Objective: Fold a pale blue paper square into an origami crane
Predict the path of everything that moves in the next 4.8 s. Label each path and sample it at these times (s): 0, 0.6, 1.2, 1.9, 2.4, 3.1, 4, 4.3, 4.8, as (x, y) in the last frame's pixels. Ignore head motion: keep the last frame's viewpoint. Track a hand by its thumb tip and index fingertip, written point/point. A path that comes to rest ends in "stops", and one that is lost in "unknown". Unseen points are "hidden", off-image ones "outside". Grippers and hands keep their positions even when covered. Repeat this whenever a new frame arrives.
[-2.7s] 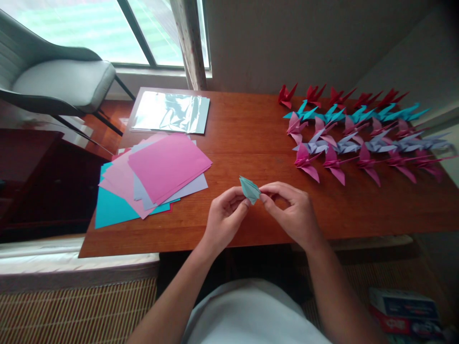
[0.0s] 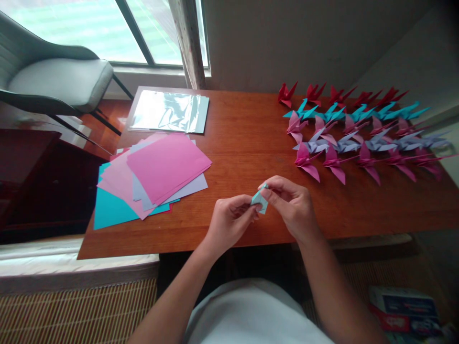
pale blue origami crane: (260, 199) (261, 200) (258, 199) (256, 198) (252, 194) (258, 191) stops
left hand: (264, 208)/(262, 213) (263, 209)/(262, 214) (263, 208)/(261, 211) (262, 206)/(261, 213) (264, 210)/(258, 211) (260, 200)/(259, 200) (253, 196)/(249, 199) (254, 196)/(250, 199) (257, 199)/(253, 203)

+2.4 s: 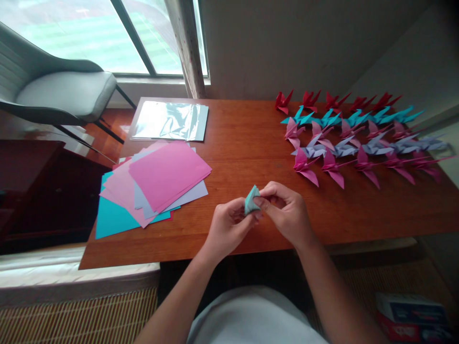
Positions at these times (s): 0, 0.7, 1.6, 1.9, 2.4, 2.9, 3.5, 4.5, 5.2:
pale blue origami crane: (252, 201) (257, 197) (253, 198) (253, 198) (256, 199) (253, 197) (250, 185) (244, 183) (247, 186)
left hand: (264, 216)/(258, 218) (260, 207)/(259, 206) (253, 202)/(249, 205) (254, 202)/(250, 205) (256, 205)/(253, 209) (257, 205)/(253, 210) (253, 196)/(252, 199) (253, 194)/(252, 192) (254, 195)/(257, 191)
right hand: (254, 200)/(256, 204) (258, 197)/(262, 201) (257, 202)/(259, 206) (258, 201)/(259, 205) (258, 199)/(259, 204) (254, 197)/(257, 202) (257, 185)/(258, 178) (254, 190)/(246, 182) (255, 186)/(250, 182)

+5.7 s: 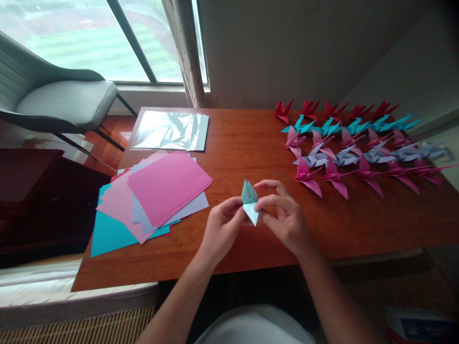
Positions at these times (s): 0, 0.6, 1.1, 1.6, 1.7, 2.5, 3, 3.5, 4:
pale blue origami crane: (250, 202) (256, 200) (265, 204) (253, 207) (254, 207) (252, 208) (257, 213) (264, 224) (266, 221)
left hand: (254, 208)/(256, 206) (252, 214)/(259, 198) (246, 202)/(252, 206) (257, 212)/(261, 203) (256, 212)/(261, 203) (256, 217)/(258, 206) (256, 216)/(255, 227) (256, 230)/(255, 244) (259, 229)/(258, 241)
right hand: (258, 210)/(256, 212) (254, 202)/(261, 198) (264, 205)/(261, 198) (262, 206)/(256, 202) (262, 206)/(257, 202) (260, 211)/(253, 207) (265, 213)/(263, 219) (282, 214)/(276, 224) (284, 212)/(283, 223)

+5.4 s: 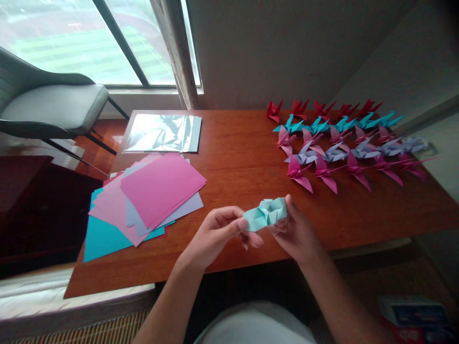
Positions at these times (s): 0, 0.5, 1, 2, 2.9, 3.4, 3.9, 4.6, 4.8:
pale blue origami crane: (265, 214) (261, 224) (259, 222) (262, 226) (271, 249) (268, 231) (268, 230) (265, 218) (264, 217)
left hand: (250, 221)/(248, 231) (261, 225)/(257, 236) (259, 221)/(255, 230) (251, 229)/(249, 239) (255, 253)/(253, 258) (249, 235)/(250, 240) (261, 228)/(251, 242) (244, 219)/(241, 230) (249, 219)/(243, 230)
right hand: (286, 196)/(284, 214) (277, 210)/(274, 209) (272, 224)/(268, 222) (283, 213)/(279, 228) (291, 254)/(292, 261) (286, 232)/(287, 239) (282, 229)/(291, 237) (279, 220)/(282, 227) (278, 218)/(282, 226)

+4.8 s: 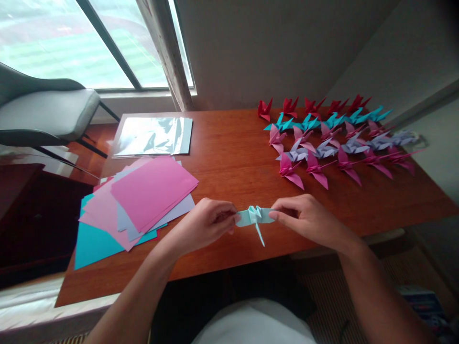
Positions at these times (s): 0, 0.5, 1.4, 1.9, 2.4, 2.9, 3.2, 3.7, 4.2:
left hand: (239, 219)/(235, 230) (248, 217)/(235, 228) (249, 220)/(240, 230) (251, 217)/(240, 226) (253, 219)/(241, 231) (246, 222)/(236, 231) (239, 218)/(230, 230) (241, 217)/(229, 228) (241, 211)/(225, 226)

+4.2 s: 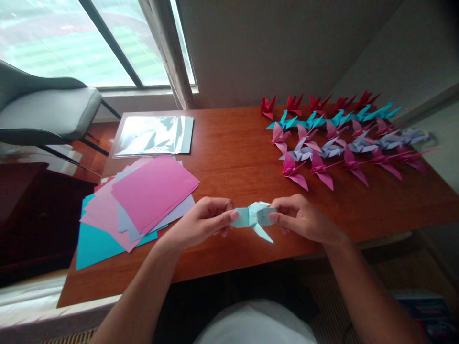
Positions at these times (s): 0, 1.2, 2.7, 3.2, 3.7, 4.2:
pale blue origami crane: (255, 216) (249, 207) (248, 212) (248, 212) stops
left hand: (243, 214)/(226, 229) (234, 195)/(223, 211) (235, 211)/(232, 220) (238, 212)/(236, 218) (239, 216)/(234, 225) (239, 213)/(232, 224)
right hand: (268, 217)/(277, 227) (269, 202)/(271, 217) (260, 210)/(261, 217) (257, 215)/(257, 215) (254, 216)/(257, 222) (256, 212)/(262, 223)

